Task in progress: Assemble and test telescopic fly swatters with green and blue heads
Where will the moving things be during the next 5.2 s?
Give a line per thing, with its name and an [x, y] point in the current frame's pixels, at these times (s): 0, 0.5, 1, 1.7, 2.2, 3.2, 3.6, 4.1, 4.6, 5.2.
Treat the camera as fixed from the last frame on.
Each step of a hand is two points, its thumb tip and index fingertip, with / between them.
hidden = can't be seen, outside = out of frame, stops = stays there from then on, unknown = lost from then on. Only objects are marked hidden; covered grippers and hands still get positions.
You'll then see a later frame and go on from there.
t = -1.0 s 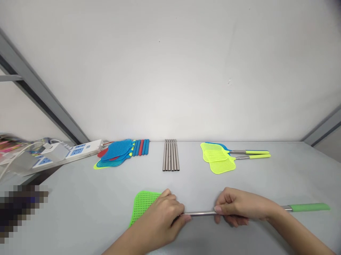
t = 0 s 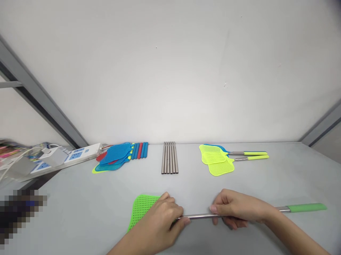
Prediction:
green telescopic fly swatter: [208, 215] [209, 215] [209, 216] [210, 216] [206, 212] [195, 197] [195, 195] [198, 199] [199, 201] [199, 205]
left hand: [186, 219]/[176, 231] [186, 219]/[176, 230] [186, 219]/[176, 230] [188, 218]/[176, 229] [184, 215]/[170, 225] [168, 200]/[158, 209] [168, 196]/[159, 207] [171, 198]/[162, 210] [174, 202]/[164, 213] [176, 206]/[165, 217]
right hand: [210, 209]/[217, 227] [209, 206]/[217, 226] [209, 206]/[218, 226] [209, 204]/[224, 224] [212, 202]/[223, 220] [226, 196]/[242, 205] [225, 194]/[242, 205] [227, 198]/[245, 210] [227, 201]/[245, 211] [224, 205]/[242, 216]

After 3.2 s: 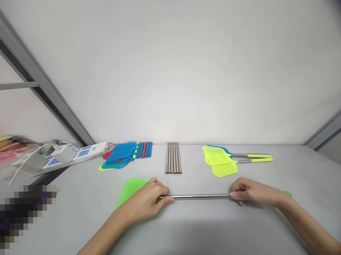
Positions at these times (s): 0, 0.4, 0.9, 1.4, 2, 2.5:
green telescopic fly swatter: [198, 196] [198, 195] [201, 198] [202, 201] [202, 204] [203, 208]
left hand: [172, 198]/[162, 207] [172, 194]/[163, 205] [174, 196]/[166, 208] [177, 200]/[167, 211] [180, 204]/[169, 214] [182, 208]/[170, 219]
right hand: [229, 197]/[245, 206] [228, 195]/[245, 206] [230, 199]/[248, 211] [230, 201]/[248, 212] [227, 205]/[245, 216] [226, 209]/[243, 221]

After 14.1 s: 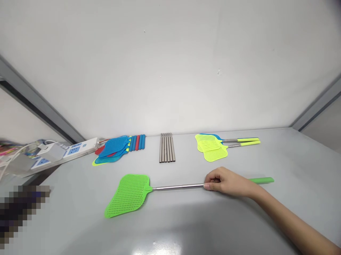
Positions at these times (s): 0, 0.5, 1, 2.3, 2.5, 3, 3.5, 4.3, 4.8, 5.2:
green telescopic fly swatter: [192, 186] [194, 186] [194, 185] [196, 198] [195, 198] [193, 196] [196, 212] [203, 193] [199, 187] [204, 184]
right hand: [206, 185]/[211, 193] [206, 186]/[210, 193] [206, 186]/[210, 193] [209, 196]/[220, 205] [208, 196]/[219, 208] [199, 193]/[206, 206] [200, 211]/[210, 226] [210, 200]/[213, 203] [213, 189]/[218, 194] [214, 184]/[222, 192]

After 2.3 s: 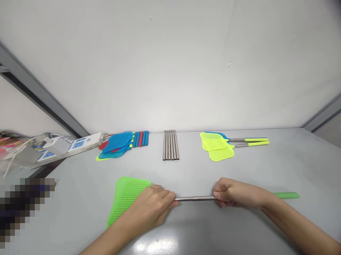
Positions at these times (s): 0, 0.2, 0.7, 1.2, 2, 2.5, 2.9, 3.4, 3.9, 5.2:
green telescopic fly swatter: [200, 198] [199, 198] [198, 195] [201, 212] [208, 193] [204, 187] [209, 184] [212, 176] [209, 182] [213, 186]
left hand: [176, 201]/[167, 209] [177, 201]/[167, 209] [178, 200]/[169, 207] [184, 213]/[176, 218] [181, 198]/[175, 201] [168, 188]/[183, 187] [170, 185]/[180, 178] [157, 166]/[154, 153] [158, 178]/[163, 172] [163, 178]/[167, 178]
right hand: [214, 197]/[226, 207] [213, 197]/[225, 210] [204, 193]/[210, 207] [205, 211]/[215, 228] [215, 201]/[218, 204] [218, 190]/[223, 195] [220, 185]/[227, 193] [225, 180]/[241, 186] [222, 182]/[230, 192] [218, 189]/[225, 198]

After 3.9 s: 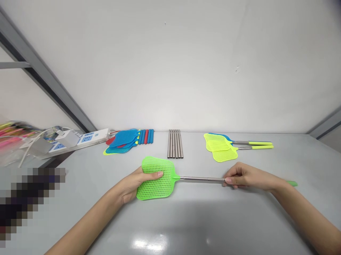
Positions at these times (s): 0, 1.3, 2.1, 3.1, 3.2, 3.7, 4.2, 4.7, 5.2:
green telescopic fly swatter: [213, 180] [217, 184] [216, 191] [218, 195] [218, 194] [217, 187] [214, 185] [215, 192] [217, 196]
left hand: [164, 173]/[168, 169] [168, 174]/[172, 175] [171, 179]/[171, 179] [178, 185]/[177, 186] [178, 184]/[177, 184] [171, 175]/[174, 177] [168, 173]/[168, 174] [169, 178]/[168, 179] [175, 183]/[173, 183]
right hand: [226, 181]/[233, 192] [222, 187]/[228, 197] [218, 193]/[230, 205] [217, 196]/[230, 210] [217, 195]/[229, 210] [219, 192]/[226, 198] [218, 184]/[230, 195] [215, 192]/[230, 206] [214, 194]/[229, 211]

